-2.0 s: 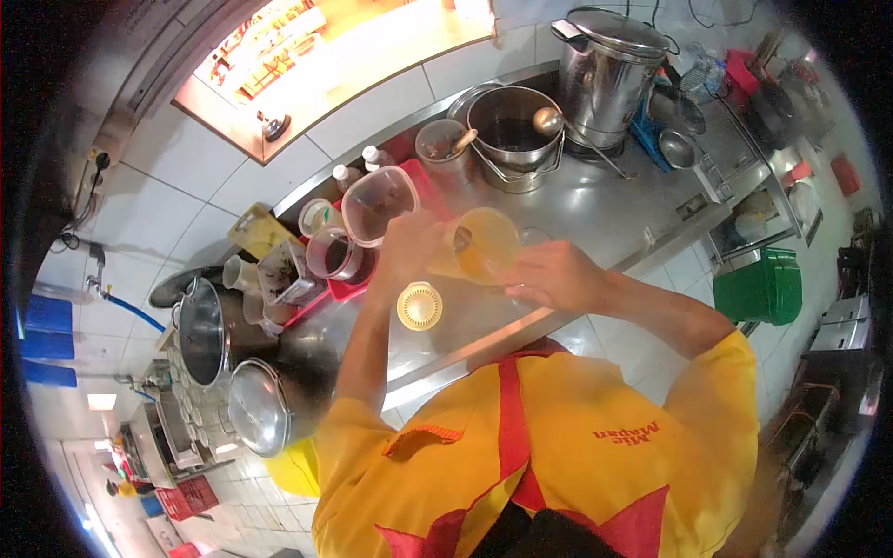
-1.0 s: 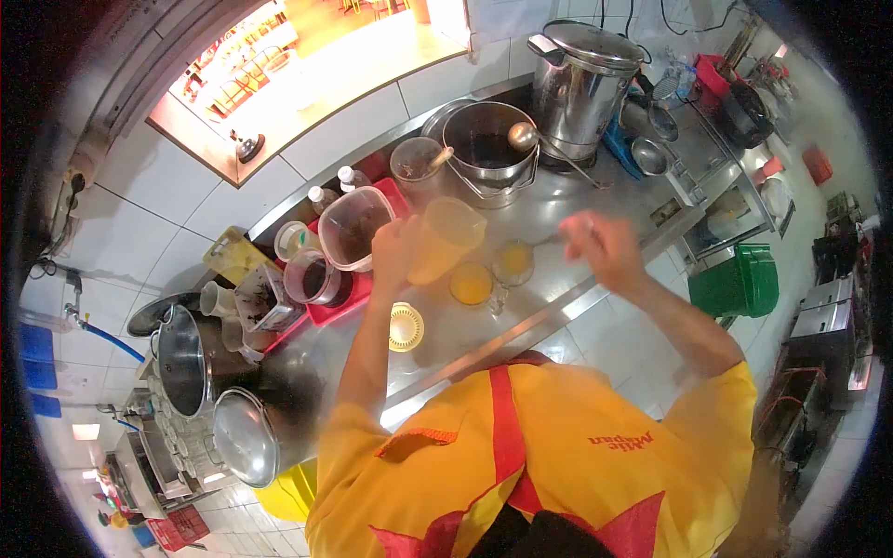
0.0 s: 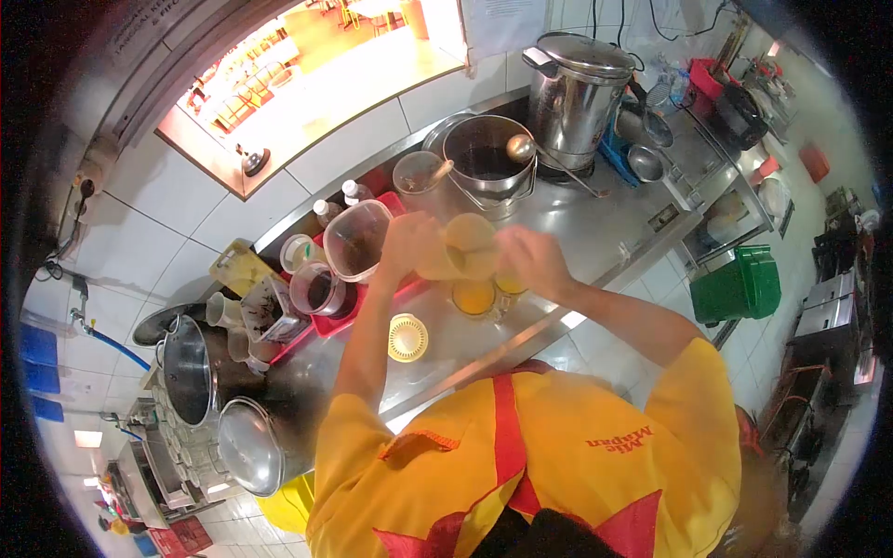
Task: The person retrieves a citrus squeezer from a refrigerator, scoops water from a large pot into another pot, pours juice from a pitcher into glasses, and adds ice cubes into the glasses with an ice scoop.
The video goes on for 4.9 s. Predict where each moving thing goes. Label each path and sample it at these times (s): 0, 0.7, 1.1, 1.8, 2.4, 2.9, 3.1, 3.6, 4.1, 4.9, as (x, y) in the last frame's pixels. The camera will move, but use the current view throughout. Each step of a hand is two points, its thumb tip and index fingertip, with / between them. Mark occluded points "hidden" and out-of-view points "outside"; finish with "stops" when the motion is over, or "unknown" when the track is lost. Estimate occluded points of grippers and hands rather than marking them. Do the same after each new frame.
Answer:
translucent plastic juice pitcher: (459, 248) (456, 241) (467, 242) (459, 245) (458, 241) (432, 245) (417, 253) (356, 340) (343, 373) (345, 369)
small metal ladle: (481, 250) (536, 277) (523, 241) (486, 242) (496, 225) (535, 225) (538, 280) (537, 260) (410, 173) (400, 184)
pale yellow citrus squeezer: (406, 338) (406, 338) (406, 338) (406, 338) (406, 338) (406, 338) (406, 338) (406, 338) (406, 338) (413, 354)
left hand: (437, 222)/(425, 233) (427, 216)/(419, 236) (435, 218)/(424, 233) (432, 216)/(422, 231) (434, 211)/(421, 227) (399, 220)/(396, 241) (371, 239)/(375, 263) (319, 359)/(338, 364) (340, 408)/(349, 397) (341, 402)/(363, 398)
right hand: (506, 239)/(501, 244) (565, 291)/(560, 281) (564, 309)/(557, 291) (515, 201)/(507, 219) (526, 185)/(521, 201) (586, 180)/(573, 195) (570, 292)/(562, 284) (602, 244)/(585, 247) (438, 166)/(431, 164) (430, 367)/(393, 345)

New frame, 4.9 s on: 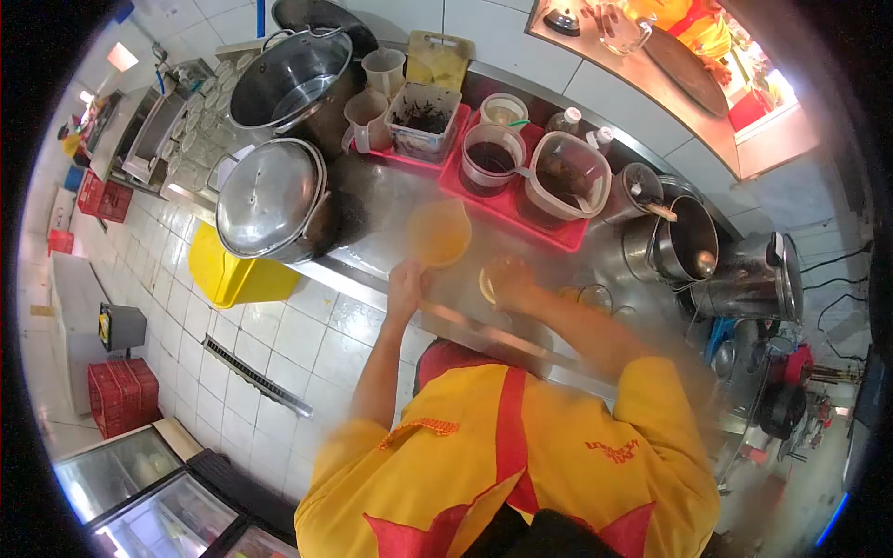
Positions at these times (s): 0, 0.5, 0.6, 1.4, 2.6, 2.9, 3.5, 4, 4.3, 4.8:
pale yellow citrus squeezer: (493, 285) (448, 228) (446, 223) (461, 214) stops
clear glass mug: (568, 297) (568, 297) (568, 297) (568, 297) (555, 292) (545, 289) (538, 298) (541, 305) stops
clear glass mug: (596, 300) (596, 300) (596, 300) (596, 300) (578, 321) (573, 316) (569, 293) (575, 290) (570, 289) (576, 294)
left hand: (411, 256)/(426, 273) (425, 244)/(442, 256) (422, 245)/(438, 257) (404, 272)/(409, 287) (573, 352)/(562, 355) (569, 354)/(562, 356) (592, 337)/(587, 340) (604, 336)/(598, 339) (595, 336)/(586, 337) (597, 338)/(586, 333)
right hand: (498, 310)/(490, 261) (453, 258)/(450, 194) (445, 253)/(442, 197) (616, 284)/(634, 244) (604, 303)/(600, 301) (637, 320)/(620, 309) (710, 394)/(702, 388) (614, 459)/(616, 459) (641, 416)/(642, 409) (638, 421)/(637, 424)

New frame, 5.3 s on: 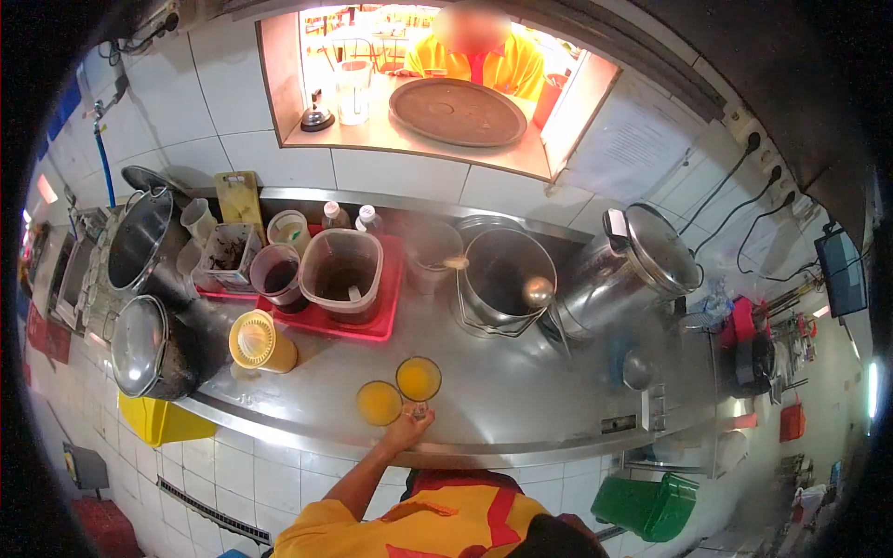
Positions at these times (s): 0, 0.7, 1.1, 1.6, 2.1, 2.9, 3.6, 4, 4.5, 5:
clear glass mug: (378, 402) (378, 401) (382, 401) (430, 409) (557, 413) (559, 429) (645, 439) (717, 458) (732, 494) (729, 478)
clear glass mug: (417, 378) (417, 377) (421, 376) (475, 383) (585, 388) (586, 401) (666, 400) (722, 425) (735, 470) (734, 450)
left hand: (432, 413)/(425, 413) (432, 411)/(421, 411) (433, 410)/(424, 409) (458, 405)/(452, 410) (546, 402)/(541, 397) (573, 403)/(570, 396) (627, 417)/(614, 403) (682, 461)/(670, 454) (692, 492)/(682, 486) (689, 473)/(684, 468)
right hand: (546, 525)/(545, 519) (546, 512)/(541, 513) (552, 514)/(551, 512) (625, 467)/(629, 470) (690, 410)/(694, 409) (678, 368)/(678, 371) (669, 383)/(666, 381) (643, 383)/(638, 380) (634, 373)/(631, 369) (643, 369)/(640, 364)

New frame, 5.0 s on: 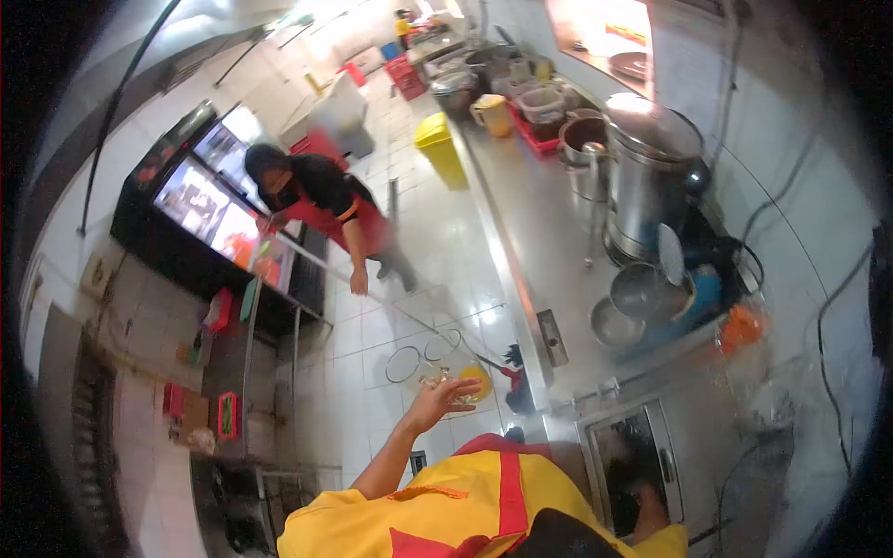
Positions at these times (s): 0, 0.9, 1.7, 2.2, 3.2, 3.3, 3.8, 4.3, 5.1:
clear glass mug: (412, 370) (428, 364) (439, 365) (460, 365) (598, 390) (605, 398) (617, 420) (629, 431) (617, 411)
clear glass mug: (458, 365) (478, 368) (482, 371) (506, 376) (627, 427) (631, 433) (591, 405) (607, 413) (638, 446)
metal ice scoop: hidden (617, 463) (626, 458) (621, 449) (681, 492) (683, 488) (656, 486) (670, 502) (672, 520)
left hand: (457, 381)/(470, 384) (453, 378)/(470, 377) (463, 379)/(478, 382) (488, 393)/(502, 393) (588, 453)/(600, 446) (592, 458)/(605, 451) (594, 469)/(607, 460) (597, 478)/(611, 474) (599, 465)/(609, 462)
right hand: (646, 451)/(652, 451) (640, 473)/(648, 474) (626, 476)/(635, 475) (626, 462)/(630, 458) (688, 531)/(682, 542) (695, 526)/(689, 539) (671, 522)/(665, 534) (689, 537)/(682, 550) (676, 553)/outside

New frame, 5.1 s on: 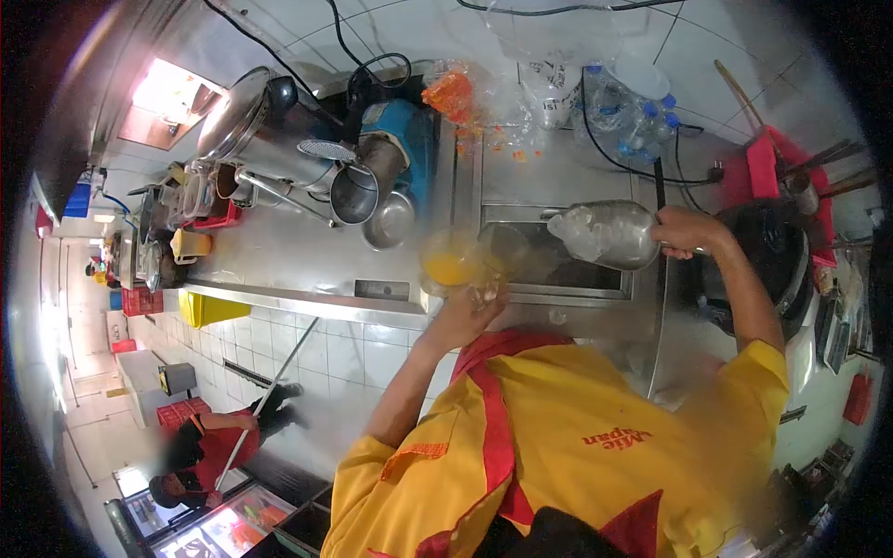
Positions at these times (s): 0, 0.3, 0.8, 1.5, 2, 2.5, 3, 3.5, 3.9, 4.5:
clear glass mug: (449, 264) (437, 264) (460, 261) (373, 318) (356, 379) (356, 377) (361, 365) (362, 357) (365, 354) (373, 355)
clear glass mug: (500, 252) (487, 249) (494, 275) (409, 295) (377, 353) (375, 348) (386, 340) (405, 332) (406, 327) (413, 323)
metal ice scoop: (611, 234) (607, 251) (582, 244) (558, 264) (536, 264) (534, 265) (533, 265) (531, 266) (543, 262) (527, 253)
left hand: (501, 301)/(505, 288) (492, 303)/(496, 290) (507, 307)/(513, 292) (435, 340)/(435, 320) (397, 374)/(404, 360) (400, 370)/(406, 359) (407, 362)/(414, 354) (416, 360)/(424, 349) (412, 350)/(423, 345) (424, 349)/(434, 343)
right hand: (655, 238)/(665, 248) (640, 273)/(643, 282) (639, 245)/(645, 255) (585, 262)/(595, 247) (554, 271)/(551, 250) (532, 274)/(530, 257) (525, 272)/(526, 258) (569, 285)/(571, 274) (568, 258)/(568, 249) (561, 262)/(560, 257)

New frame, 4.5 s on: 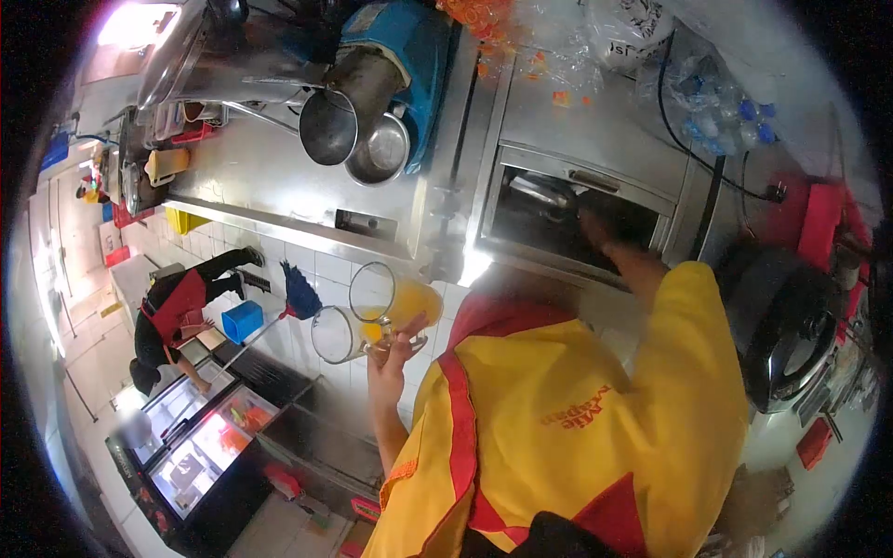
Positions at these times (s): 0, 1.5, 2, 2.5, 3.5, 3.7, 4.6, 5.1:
clear glass mug: (343, 335) (340, 345) (341, 348) (340, 354) (353, 363) (356, 359) (353, 363) (350, 353)
clear glass mug: (392, 297) (389, 306) (385, 311) (382, 319) (394, 330) (398, 323) (392, 331) (392, 321)
metal ice scoop: (541, 195) (541, 196) (548, 202) (544, 198) (546, 194) (545, 195) (594, 201) (564, 198)
left hand: (401, 333)/(414, 321) (400, 344)/(411, 337) (398, 348)/(412, 333) (398, 351)/(409, 340) (408, 362)/(418, 348) (412, 357)/(421, 344) (406, 363)/(415, 350) (404, 355)/(413, 341)
right hand: (577, 217)/(577, 209) (589, 202)/(594, 197) (607, 210)/(607, 200) (597, 188)/(602, 174) (584, 171)/(589, 167) (576, 185)/(581, 180) (621, 208)/(624, 207) (596, 193)/(595, 190)

